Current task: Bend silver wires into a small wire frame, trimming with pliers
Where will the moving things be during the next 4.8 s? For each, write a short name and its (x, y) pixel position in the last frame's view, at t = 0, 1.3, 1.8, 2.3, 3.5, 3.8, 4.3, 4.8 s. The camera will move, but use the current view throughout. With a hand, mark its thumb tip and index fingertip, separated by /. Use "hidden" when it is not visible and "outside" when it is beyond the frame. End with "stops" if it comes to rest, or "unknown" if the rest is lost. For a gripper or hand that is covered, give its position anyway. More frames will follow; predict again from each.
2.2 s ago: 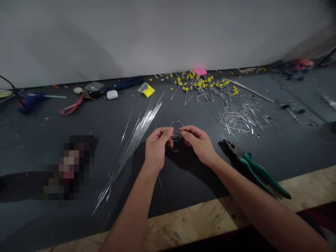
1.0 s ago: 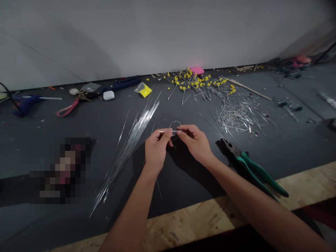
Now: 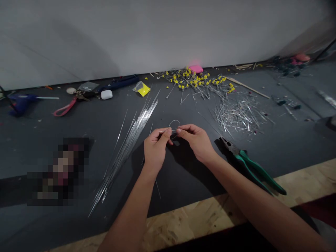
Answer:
small looped silver wire frame: (174, 130) (173, 130) (173, 130) (173, 130) (173, 135) (169, 136) stops
left hand: (170, 130)/(171, 130) (170, 131)/(170, 130) (170, 130)/(170, 130) (170, 130)/(170, 131) (171, 134)/(172, 135) (167, 133)/(167, 135) (164, 133)/(164, 134) (164, 134)/(164, 134)
right hand: (178, 131)/(178, 129) (176, 131)/(175, 128) (177, 131)/(174, 130) (177, 131)/(175, 131) (177, 136)/(178, 134) (175, 139)/(175, 131) (174, 139)/(173, 129) (175, 138)/(174, 137)

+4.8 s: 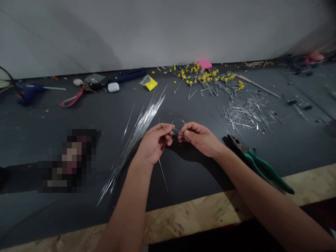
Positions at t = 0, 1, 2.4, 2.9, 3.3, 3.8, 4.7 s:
small looped silver wire frame: (177, 130) (182, 128) (183, 128) (185, 128) (183, 129) stops
left hand: (174, 127)/(173, 128) (180, 126)/(181, 128) (182, 127)/(182, 129) (183, 130)/(185, 129) (181, 128)/(182, 130) (180, 128)/(181, 131) (177, 127)/(178, 128)

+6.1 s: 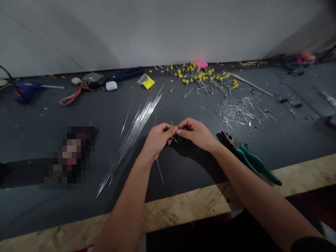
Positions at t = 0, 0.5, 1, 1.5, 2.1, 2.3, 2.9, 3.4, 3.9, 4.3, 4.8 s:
small looped silver wire frame: (176, 134) (176, 134) (177, 129) (177, 128) (177, 130) (177, 129) (182, 128) (183, 126) (176, 131) stops
left hand: (178, 128)/(175, 132) (180, 127)/(177, 132) (176, 131)/(180, 126) (174, 133)/(177, 127) (175, 133)/(177, 129) (174, 133)/(177, 130) (180, 132)/(177, 119) (183, 133)/(180, 118) (174, 135)/(176, 134) stops
right hand: (177, 132)/(179, 130) (176, 133)/(176, 129) (179, 129)/(178, 124) (180, 128)/(179, 127) (179, 129)/(180, 129) (179, 129)/(180, 129) (185, 120)/(184, 121) (184, 122)/(184, 118) (177, 132)/(174, 131) (181, 133)/(178, 131) (182, 135)/(182, 135)

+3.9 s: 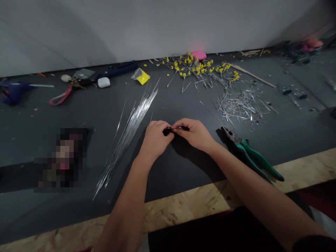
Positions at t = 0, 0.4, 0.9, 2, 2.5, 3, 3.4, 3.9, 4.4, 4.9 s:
small looped silver wire frame: (173, 129) (174, 129) (176, 129) (175, 126) (174, 125) (175, 126) (178, 128) (179, 128) (176, 124) (173, 118)
left hand: (171, 133)/(174, 131) (172, 133)/(173, 134) (172, 134)/(174, 133) (174, 125)/(174, 123) (170, 123)/(173, 119) (173, 124)/(174, 122) (176, 128)/(178, 128) (177, 129)/(180, 130) (172, 121)/(172, 121) (171, 119)/(170, 120)
right hand: (174, 130)/(171, 129) (179, 131)/(175, 128) (180, 132)/(180, 132) (177, 130)/(180, 128) (178, 127)/(179, 124) (177, 131)/(177, 128) (179, 134)/(177, 131) (179, 133)/(180, 131) (178, 130)/(177, 123) (180, 120)/(178, 118)

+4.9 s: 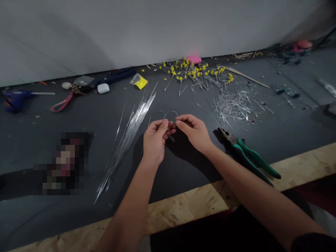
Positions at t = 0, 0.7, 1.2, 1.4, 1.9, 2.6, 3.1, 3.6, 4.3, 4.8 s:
left hand: (168, 121)/(168, 122) (172, 122)/(172, 122) (171, 121)/(171, 121) (170, 122)/(171, 122) (171, 125)/(171, 125) (169, 123)/(168, 119) (170, 124)/(169, 121) (171, 123)/(170, 120) (169, 122)/(164, 114) (170, 123)/(165, 114)

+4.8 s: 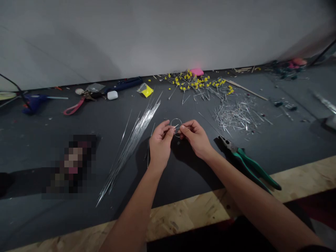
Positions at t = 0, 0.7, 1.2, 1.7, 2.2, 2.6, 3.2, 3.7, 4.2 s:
left hand: (174, 129)/(169, 121) (173, 127)/(173, 131) (177, 134)/(177, 134) (177, 131)/(180, 133) (180, 136)/(177, 133) (180, 136)/(177, 132) (182, 139)/(177, 123) (181, 132)/(183, 136) (182, 135)/(181, 137)
right hand: (181, 127)/(184, 128) (179, 131)/(180, 131) (182, 129)/(183, 128) (184, 126)/(186, 126) (183, 126)/(185, 126) (183, 126)/(180, 125) (181, 125)/(176, 129) (184, 125)/(178, 128) (183, 127)/(178, 131)

